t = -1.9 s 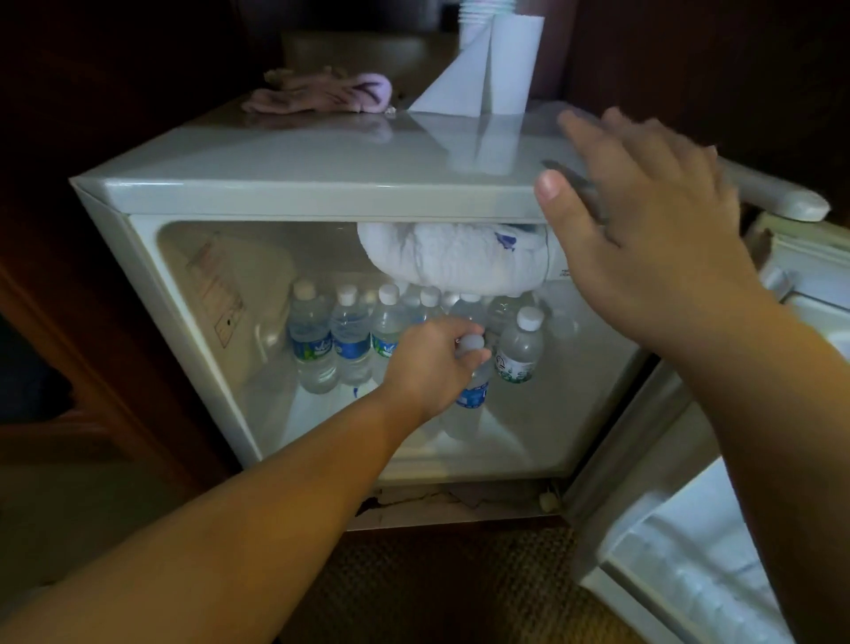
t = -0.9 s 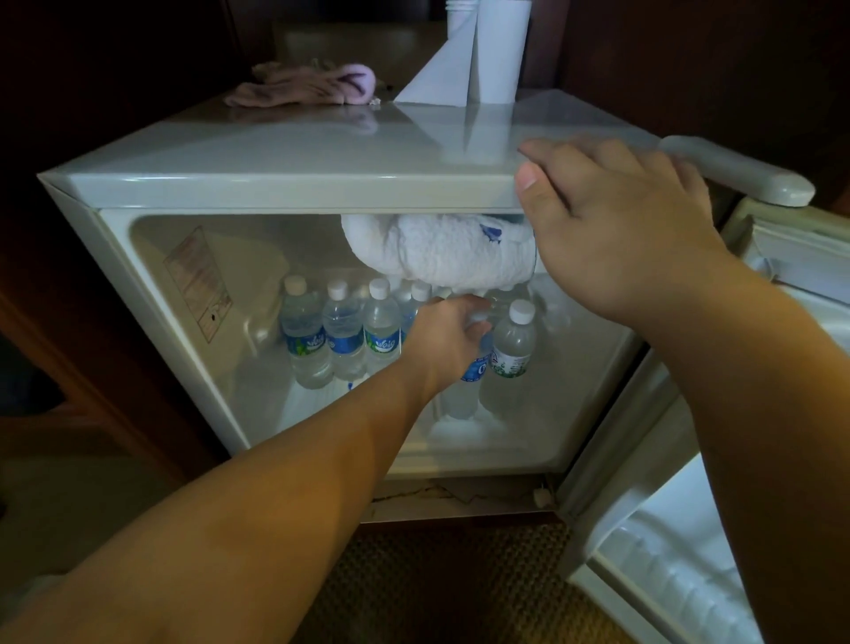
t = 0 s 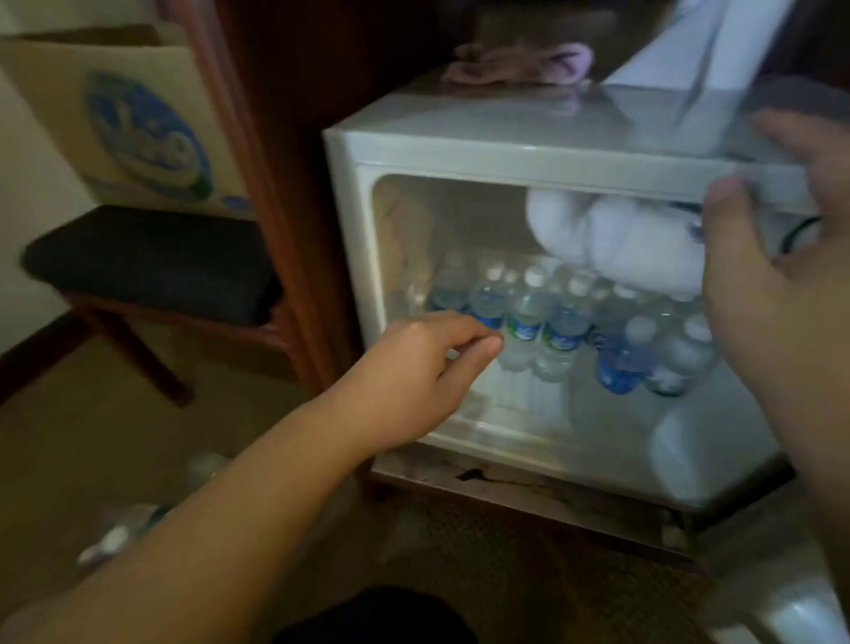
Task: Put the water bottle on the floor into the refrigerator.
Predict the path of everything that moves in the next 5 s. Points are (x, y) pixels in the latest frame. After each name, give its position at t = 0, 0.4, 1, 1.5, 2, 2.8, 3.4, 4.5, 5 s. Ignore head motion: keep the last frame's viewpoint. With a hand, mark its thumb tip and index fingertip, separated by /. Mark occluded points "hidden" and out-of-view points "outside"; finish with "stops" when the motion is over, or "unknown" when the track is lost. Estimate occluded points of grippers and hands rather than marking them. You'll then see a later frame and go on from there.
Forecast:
water bottle with blue-green label: hidden (203, 546) (203, 546) (219, 553) (338, 517) (565, 375) (564, 371) (562, 365) (562, 365)
water bottle with blue-green label: hidden (142, 566) (142, 566) (160, 573) (231, 515) (444, 417) (459, 417) (510, 367) (517, 362)
left hand: (494, 343)/(498, 337) outside (34, 610)/(25, 583) (127, 576)/(138, 539) (215, 480)/(232, 449) (458, 369)/(472, 346) (479, 366)/(494, 341) (522, 324)/(519, 303) (536, 315)/(532, 289)
right hand: (742, 159)/(741, 109) (228, 482)/(217, 476) (144, 554)/(132, 517) (187, 551)/(178, 538) (307, 509)/(303, 464) (574, 342)/(582, 321) (576, 329)/(579, 308) (556, 502)/(579, 450) (541, 511)/(576, 446)

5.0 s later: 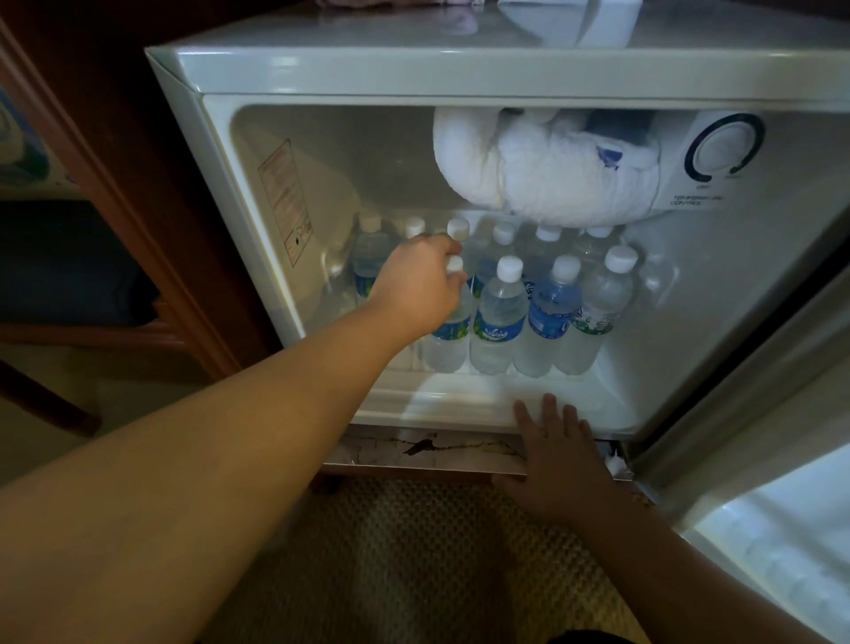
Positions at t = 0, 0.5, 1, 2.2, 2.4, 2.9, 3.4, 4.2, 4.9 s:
water bottle with blue-green label: outside outside outside outside outside (247, 537) (392, 355) (392, 321) (403, 314)
water bottle with white label: outside outside outside outside outside outside (279, 413) (282, 399) (335, 355)
left hand: (460, 269)/(454, 242) (446, 293)/(439, 251) outside outside outside outside (298, 354)/(297, 309) (306, 331)/(311, 286) (339, 290)/(339, 276)
right hand: (493, 469)/(520, 398) (492, 477)/(521, 397) (361, 468)/(356, 417) outside outside (247, 513)/(237, 471) (379, 321)/(385, 290) (385, 274)/(391, 261) (453, 441)/(445, 388)

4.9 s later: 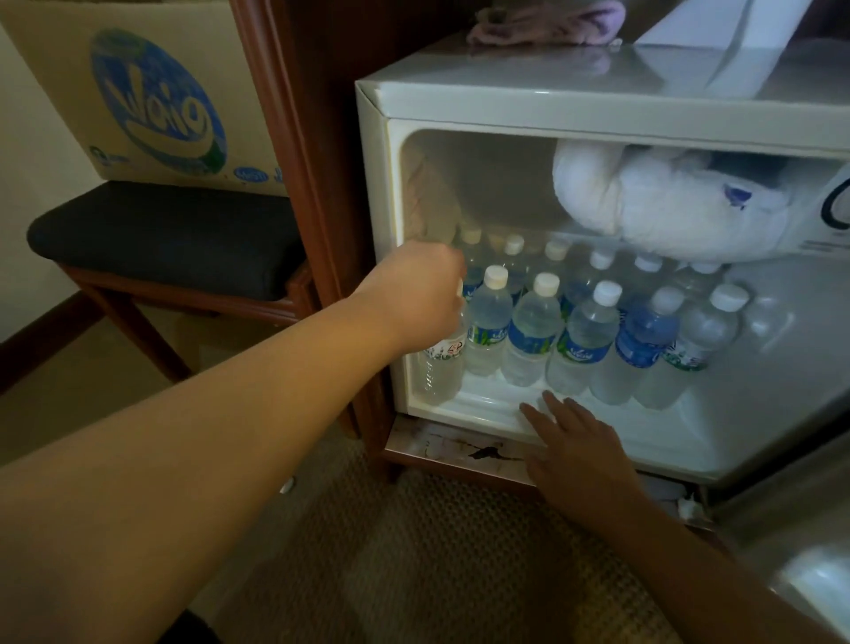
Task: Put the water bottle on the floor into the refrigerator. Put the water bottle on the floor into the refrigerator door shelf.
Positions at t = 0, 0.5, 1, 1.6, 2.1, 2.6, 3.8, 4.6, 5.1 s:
water bottle with white label: (442, 349) (456, 334) (458, 325) (454, 336) (457, 307) stops
water bottle with white and red label: outside outside outside outside outside outside (71, 624) (260, 411) (523, 485)
water bottle with blue-green label: (118, 600) (118, 600) (118, 600) (118, 600) (118, 600) (118, 600) (255, 589) (401, 484) outside
left hand: (452, 292)/(452, 280) (456, 278)/(464, 282) (463, 279)/(468, 274) (457, 295)/(472, 269) (282, 374)/(280, 369) outside (31, 637)/(21, 621) (210, 367)/(207, 331) unknown
right hand: (527, 450)/(524, 399) (524, 496)/(526, 419) (524, 499)/(527, 419) (522, 500)/(527, 420) (427, 479)/(421, 443) (179, 578)/(170, 547) (201, 571)/(236, 530) (404, 471)/(409, 447) outside

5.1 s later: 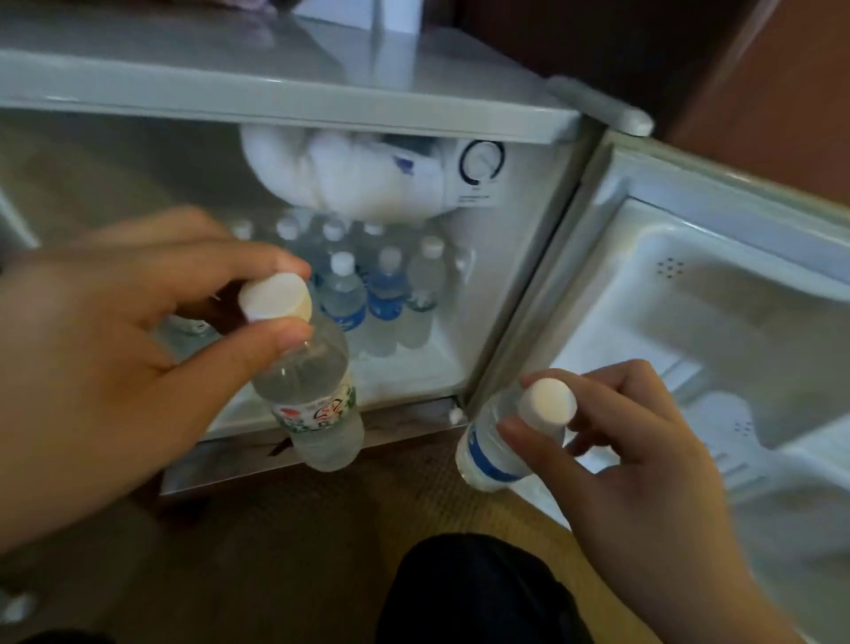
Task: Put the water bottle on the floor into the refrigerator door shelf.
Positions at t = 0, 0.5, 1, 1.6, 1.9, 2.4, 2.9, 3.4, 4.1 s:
water bottle with white and red label: (259, 481) (571, 416) (657, 423) (679, 470) (703, 479) (773, 520) (764, 526) stops
water bottle with blue-green label: (505, 441) (813, 537) (830, 585) (849, 569) outside stops
right hand: (504, 439)/(511, 398) (791, 576)/outside (828, 579)/outside outside outside outside (691, 544)/(688, 540) (65, 605)/(59, 564) outside/(30, 574)

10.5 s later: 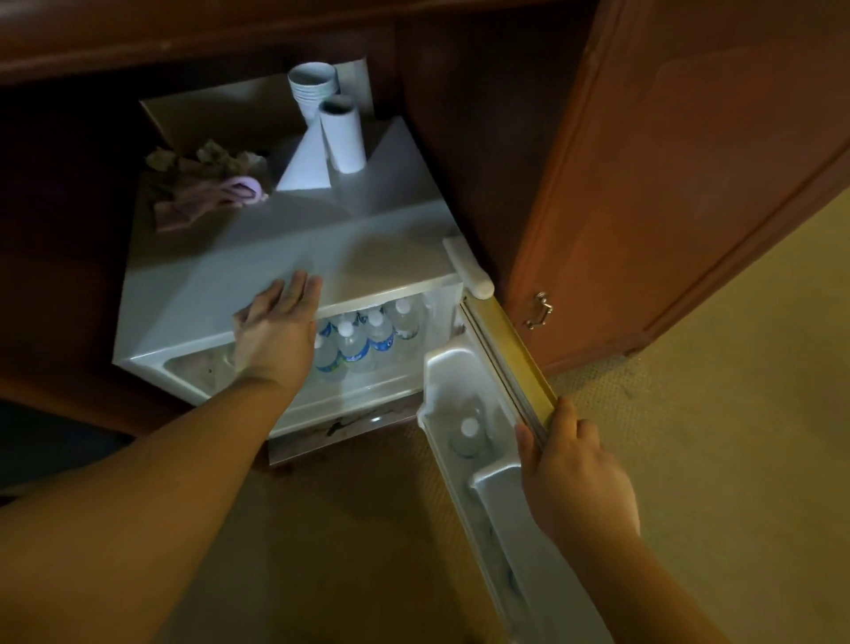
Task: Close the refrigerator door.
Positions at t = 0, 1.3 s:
white refrigerator door: (518, 471) (315, 400)
left hand: (306, 327)/(308, 283) (200, 338)/(196, 316)
right hand: (519, 430)/(559, 410) (335, 393)/(371, 337)

